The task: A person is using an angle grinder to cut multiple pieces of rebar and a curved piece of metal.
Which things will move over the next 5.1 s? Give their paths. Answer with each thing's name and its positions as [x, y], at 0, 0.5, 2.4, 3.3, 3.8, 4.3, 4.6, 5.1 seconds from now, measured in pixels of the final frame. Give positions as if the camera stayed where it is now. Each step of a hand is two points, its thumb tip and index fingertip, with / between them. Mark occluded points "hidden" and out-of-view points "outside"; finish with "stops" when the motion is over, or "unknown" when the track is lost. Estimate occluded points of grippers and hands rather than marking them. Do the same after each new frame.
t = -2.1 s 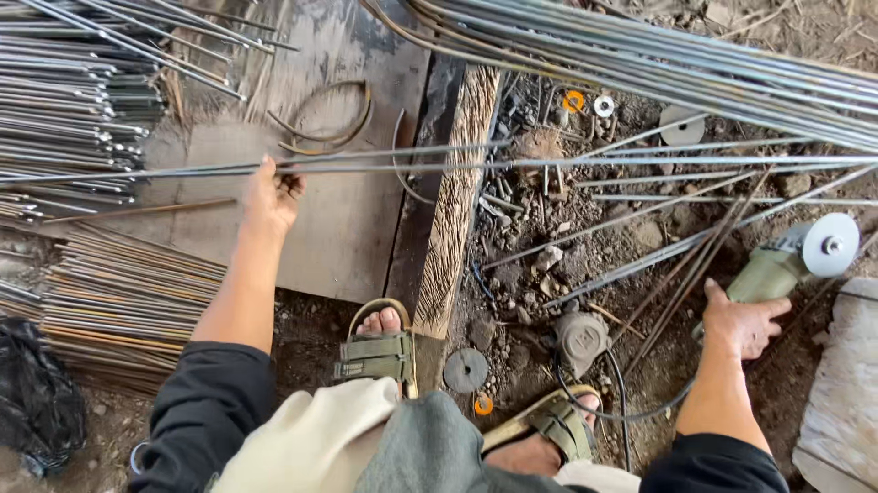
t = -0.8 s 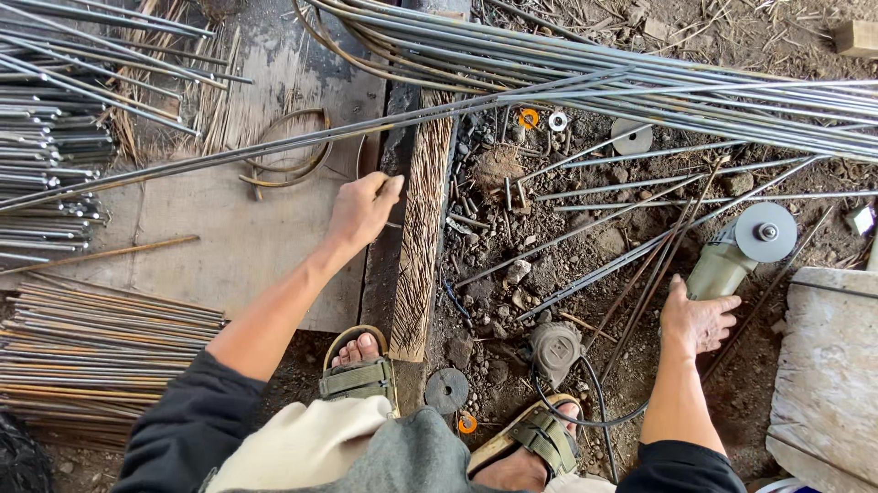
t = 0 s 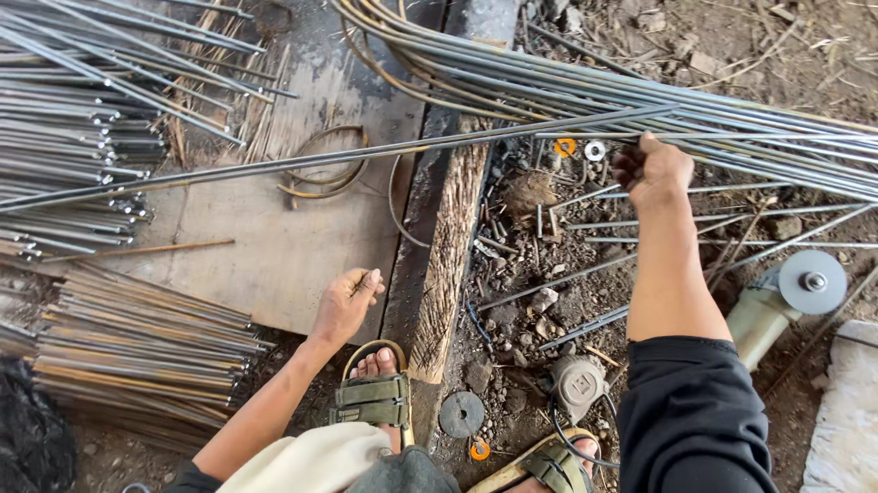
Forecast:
small bunch of rust-streaked steel rods: [713, 190] [623, 188] [318, 241] [325, 262] [326, 261] [318, 268] [283, 267] [308, 242]
left hand: [376, 278]/[383, 290] [445, 301]/[442, 306] [274, 232]/[285, 234] [289, 260]/[314, 277] [300, 255]/[317, 262] [264, 261]/[286, 267] [165, 265]/[197, 261] [212, 236]/[244, 233]
right hand: [656, 134]/[639, 150] [539, 200]/[537, 206] [504, 240]/[498, 217] unknown

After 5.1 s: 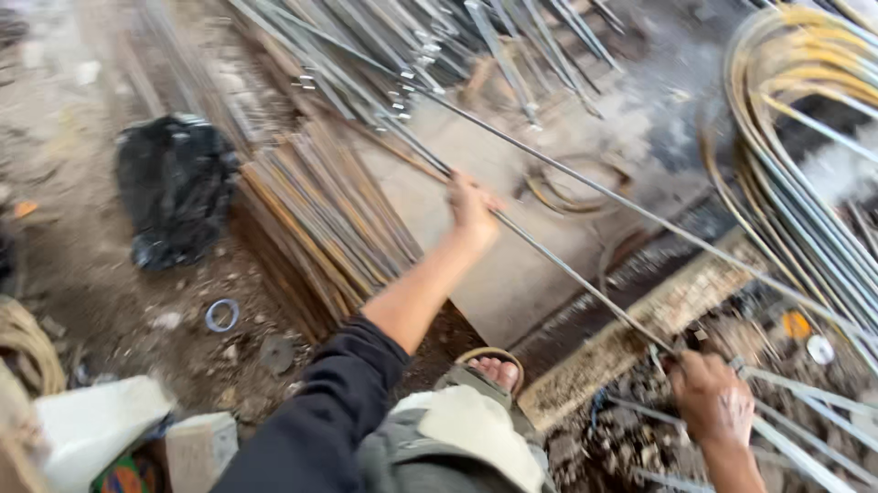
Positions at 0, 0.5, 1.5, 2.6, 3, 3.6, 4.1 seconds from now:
pale green angle grinder: hidden outside outside outside outside [866, 487] [778, 435]
small bunch of rust-streaked steel rods: [528, 240] [524, 246] [648, 305] [542, 245] [575, 264] [575, 264] [567, 270]
left hand: [453, 178]/[477, 193] [353, 126]/[367, 134] [628, 326]/[597, 307] [527, 262]/[516, 227] outside [697, 450]/[666, 438] [629, 328]/[603, 308]
right hand: [678, 377]/[688, 376] [693, 359]/[694, 379] [578, 438]/[565, 435] outside outside [777, 482]/[842, 491] [717, 468]/[766, 450]

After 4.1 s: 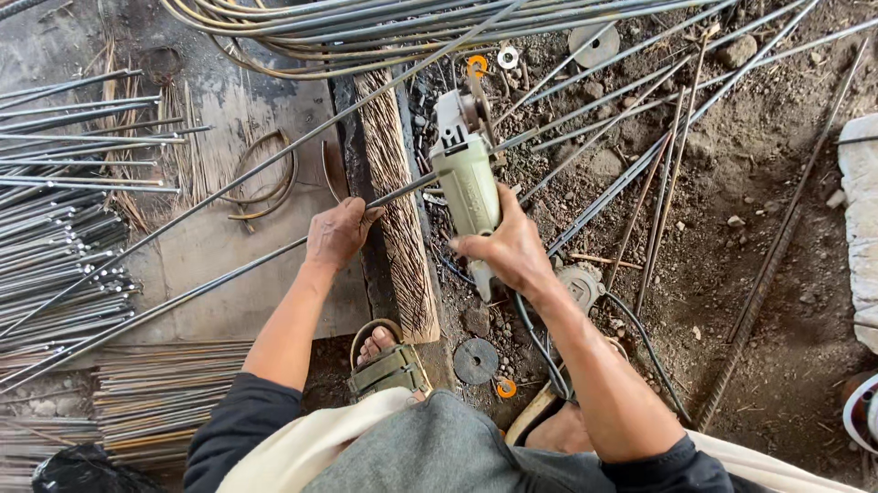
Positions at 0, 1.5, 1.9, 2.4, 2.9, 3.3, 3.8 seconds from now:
small bunch of rust-streaked steel rods: [281, 251] [260, 259] stops
right hand: [451, 255]/[494, 191] [451, 265]/[494, 206] [458, 260]/[496, 203] [454, 262]/[491, 205] [457, 261]/[490, 207] [459, 261]/[488, 209] [462, 263]/[492, 215]

